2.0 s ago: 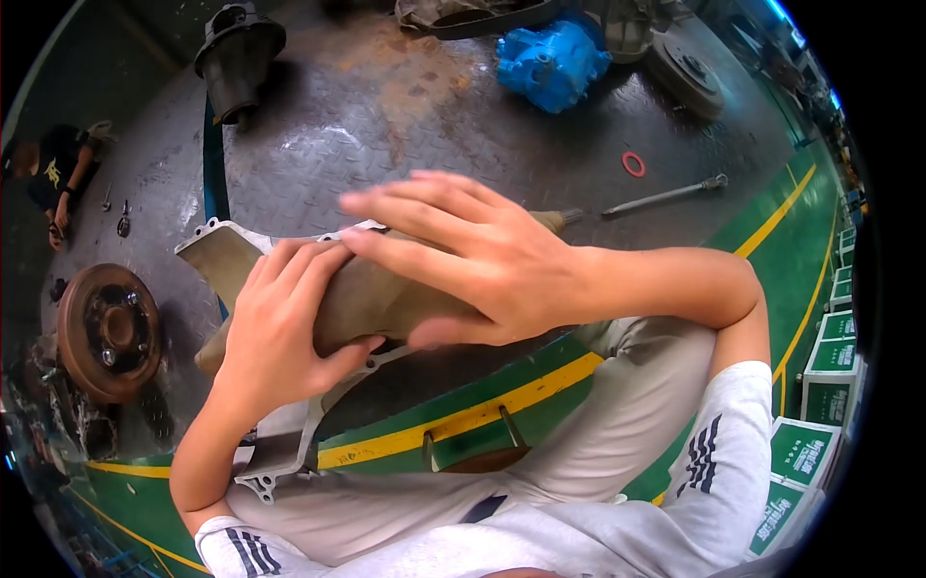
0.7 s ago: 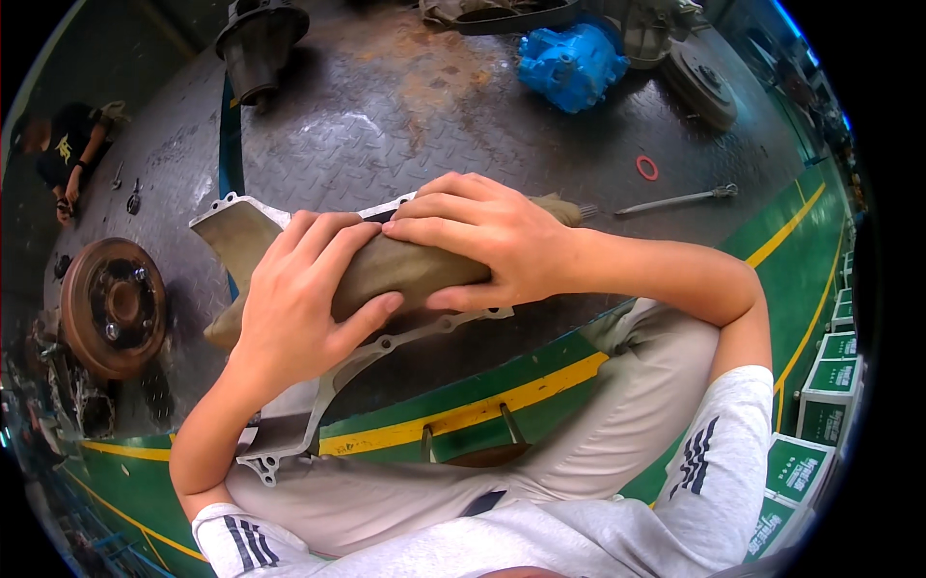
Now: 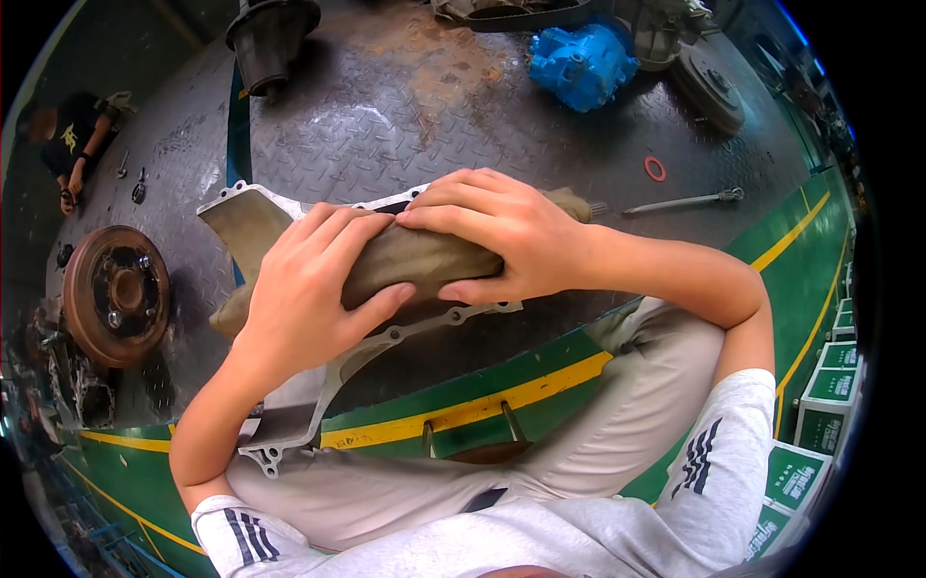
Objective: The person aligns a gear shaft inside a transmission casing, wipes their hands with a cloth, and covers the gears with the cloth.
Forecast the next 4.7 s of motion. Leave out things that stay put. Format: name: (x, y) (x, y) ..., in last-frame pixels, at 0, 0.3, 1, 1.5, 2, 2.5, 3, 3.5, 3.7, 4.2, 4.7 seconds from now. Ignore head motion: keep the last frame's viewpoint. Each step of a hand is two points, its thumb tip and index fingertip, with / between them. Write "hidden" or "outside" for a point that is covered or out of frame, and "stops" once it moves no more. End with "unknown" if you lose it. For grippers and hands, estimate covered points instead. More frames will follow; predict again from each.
olive-brown cloth: (409, 260) (409, 259) (415, 267) (416, 258) (407, 253) (418, 249) (404, 249) (397, 256) (405, 250) (412, 255) (406, 240)
left hand: (399, 287)/(386, 220) (401, 284)/(384, 219) (401, 303)/(394, 220) (380, 296)/(384, 214) (376, 288)/(382, 214) (392, 283)/(386, 216) (377, 247)/(381, 212) (382, 298)/(391, 209) (378, 293)/(386, 207) (355, 304)/(387, 211) (351, 291)/(382, 209)
right hand: (451, 285)/(409, 218) (443, 287)/(412, 214) (461, 304)/(416, 216) (444, 291)/(403, 214) (440, 284)/(399, 214) (449, 279)/(409, 214) (470, 263)/(411, 209) (472, 254)/(422, 196) (473, 257)/(418, 194) (494, 277)/(410, 199) (482, 242)/(411, 211)

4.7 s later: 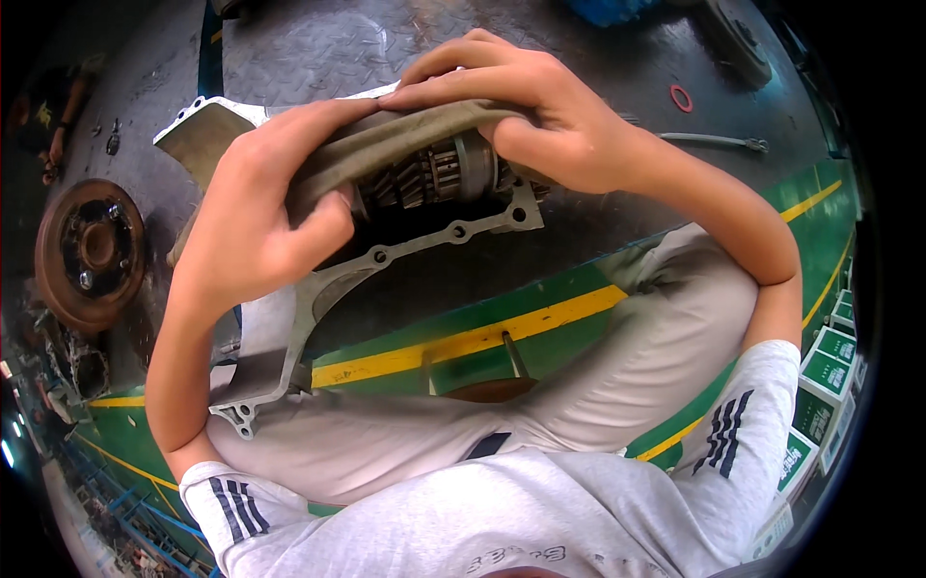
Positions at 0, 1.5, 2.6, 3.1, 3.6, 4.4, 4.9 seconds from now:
olive-brown cloth: (394, 137) (373, 165) (356, 154) (372, 160) (383, 149) (384, 154) (384, 144)
left hand: (324, 204)/(363, 105) (317, 168)/(331, 109) (341, 183)/(328, 108) (329, 176)/(325, 106) (343, 166)/(345, 93) (349, 169)/(340, 90) (345, 168)/(343, 86)
right hand: (491, 140)/(399, 103) (466, 218)/(458, 169) (385, 203)/(347, 116) (417, 209)/(368, 123) (425, 206)/(364, 106) (422, 196)/(370, 107) (428, 199)/(364, 103)

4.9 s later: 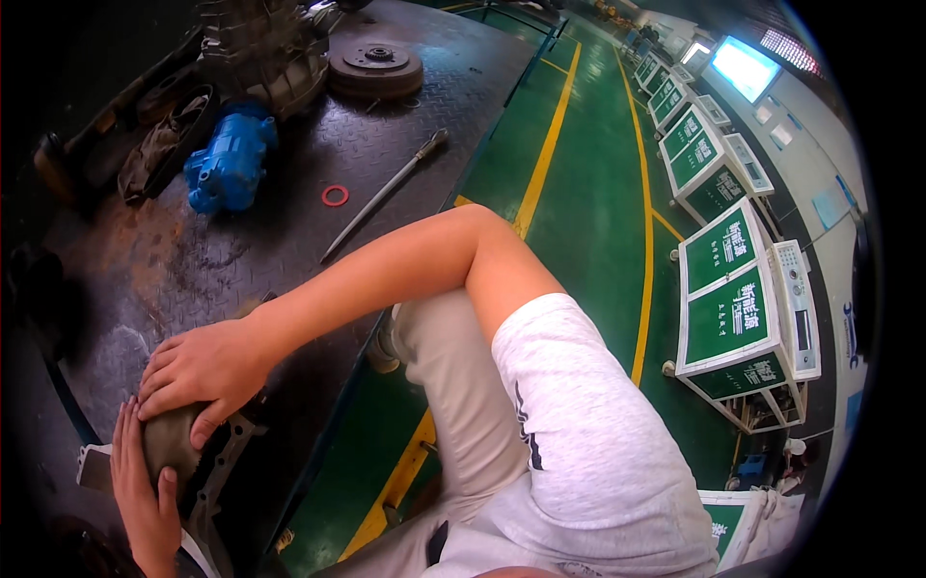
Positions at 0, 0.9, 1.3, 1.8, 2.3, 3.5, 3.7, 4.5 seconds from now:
olive-brown cloth: (171, 433) (174, 433) (191, 406) (175, 429) (196, 393) (191, 376) (193, 368) (188, 368)
right hand: (206, 450)/(146, 419) (217, 456)/(141, 415) (236, 399)/(168, 354) (229, 425)/(139, 363) (289, 406)/(213, 357) (258, 362)/(208, 342) (279, 356)/(225, 343) (254, 350)/(204, 335)

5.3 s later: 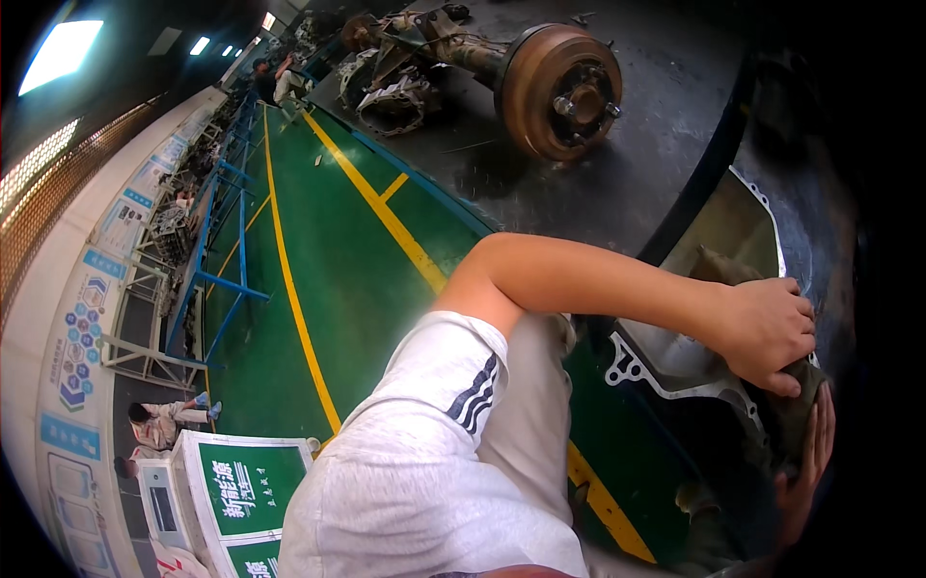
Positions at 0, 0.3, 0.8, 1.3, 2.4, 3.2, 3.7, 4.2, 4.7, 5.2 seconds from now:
olive-brown cloth: (800, 381) (797, 378) (794, 376) (776, 395) (784, 376) (758, 337) (782, 366) (786, 371) (780, 360) (775, 373)
left hand: (785, 396)/(798, 344) (786, 397)/(802, 346) (785, 396)/(804, 346) (746, 398)/(806, 385) (753, 349)/(739, 344) (735, 106)/(793, 198) (767, 271)/(772, 262) (715, 264)/(731, 260) (704, 261)/(717, 255) (726, 292)/(742, 287)
right hand: (780, 467)/(814, 403) (770, 477)/(797, 421) (776, 468)/(797, 412) (785, 451)/(813, 394) (778, 456)/(817, 393) (781, 455)/(818, 391) (797, 445)/(831, 391) (795, 477)/(813, 476) unknown

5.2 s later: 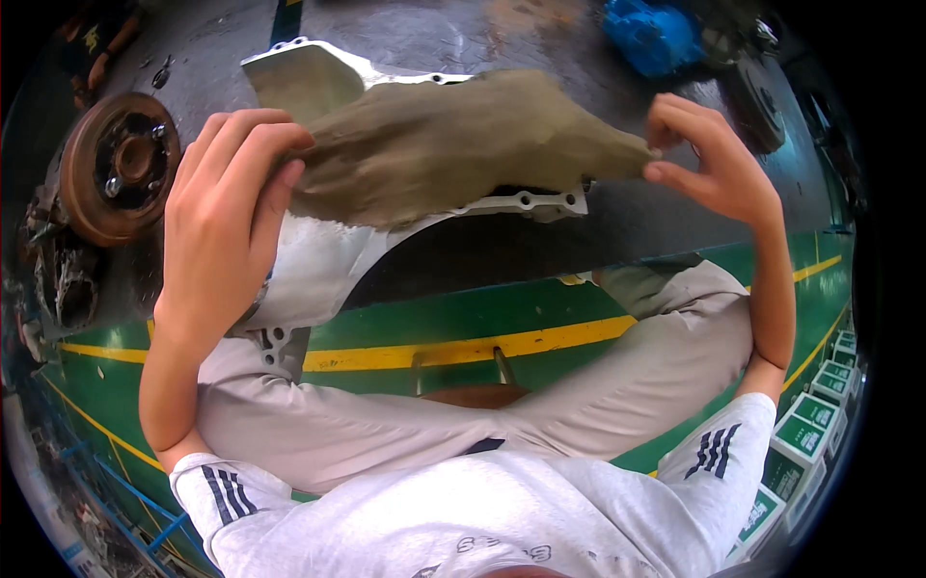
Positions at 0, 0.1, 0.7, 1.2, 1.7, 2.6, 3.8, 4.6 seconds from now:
olive-brown cloth: (456, 144) (464, 145) (478, 144) (474, 141) (476, 139) (473, 143) (477, 146) (428, 140)
left hand: (294, 168)/(298, 145) (301, 165)/(312, 128) (329, 149)/(323, 124) (320, 152)/(286, 124) (365, 135)/(334, 104) (358, 127)/(330, 116) (346, 124)/(324, 122) (288, 135)/(286, 113)
right hand: (648, 176)/(667, 151) (632, 167)/(639, 131) (621, 157)/(598, 124) (621, 164)/(602, 120) (598, 144)/(583, 116) (622, 145)/(608, 90) (637, 173)/(630, 167) (565, 158)/(563, 138)

